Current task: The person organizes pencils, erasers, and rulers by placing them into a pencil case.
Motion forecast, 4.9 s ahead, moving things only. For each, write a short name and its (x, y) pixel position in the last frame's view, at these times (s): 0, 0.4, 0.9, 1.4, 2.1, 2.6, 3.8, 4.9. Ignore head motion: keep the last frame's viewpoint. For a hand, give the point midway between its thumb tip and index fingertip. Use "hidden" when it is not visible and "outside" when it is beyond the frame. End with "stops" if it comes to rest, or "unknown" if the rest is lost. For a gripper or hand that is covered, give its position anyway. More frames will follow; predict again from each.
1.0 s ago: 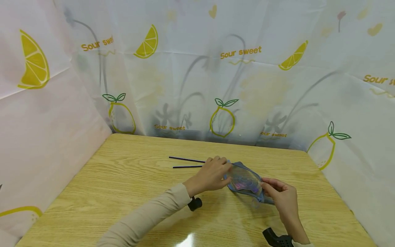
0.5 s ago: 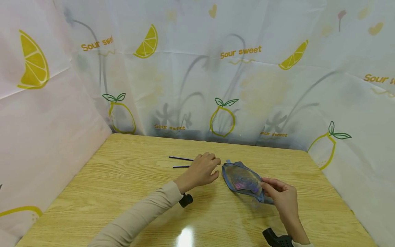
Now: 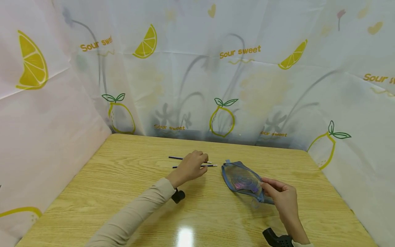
left hand: (204, 165) (198, 163) (192, 164) (190, 167) stops

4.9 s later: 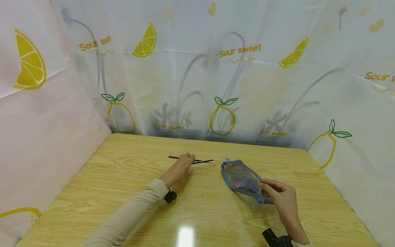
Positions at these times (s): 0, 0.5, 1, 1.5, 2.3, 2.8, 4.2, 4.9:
dark blue pencil with white tip: (195, 163) (194, 164) (197, 166) (199, 166) (206, 166) (212, 170) (234, 185) (238, 184)
left hand: (188, 166) (187, 166) (190, 167) (192, 167) (199, 167) (203, 170) (223, 179) (231, 179)

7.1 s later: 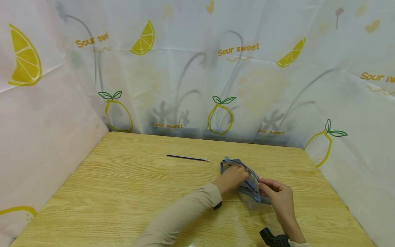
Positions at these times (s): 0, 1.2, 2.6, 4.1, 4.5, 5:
dark blue pencil with white tip: (243, 178) (247, 170) stops
left hand: (241, 178) (243, 179) (236, 178) (199, 174) (192, 172) (186, 170)

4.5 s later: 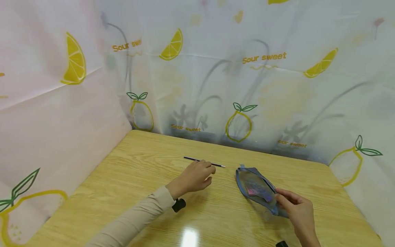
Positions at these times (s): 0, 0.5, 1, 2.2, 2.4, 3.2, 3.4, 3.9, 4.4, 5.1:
left hand: (209, 176) (203, 174) (201, 167) (202, 161) (203, 162) (204, 163) (203, 163) (202, 162) (202, 165) (202, 166)

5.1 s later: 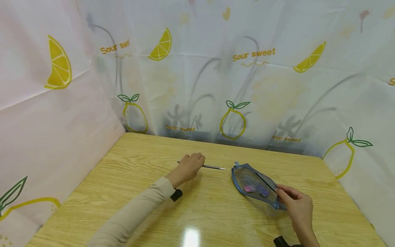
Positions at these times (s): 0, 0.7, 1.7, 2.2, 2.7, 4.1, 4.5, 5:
dark blue pencil with white tip: (202, 165) (209, 168) (220, 171) (226, 173) (234, 177) (250, 194) (252, 193) (253, 189)
left hand: (196, 165) (205, 169) (215, 171) (221, 173) (228, 176) (247, 192) (250, 192) (252, 188)

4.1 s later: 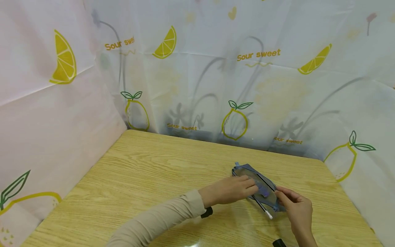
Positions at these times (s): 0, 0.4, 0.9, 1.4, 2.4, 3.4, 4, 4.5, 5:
dark blue pencil with white tip: (252, 195) (254, 194) (254, 189) (254, 186) (255, 187) (256, 185) (258, 180) stops
left hand: (249, 192) (252, 193) (253, 189) (255, 186) (257, 187) (261, 188) (260, 187) (254, 182) (230, 176)

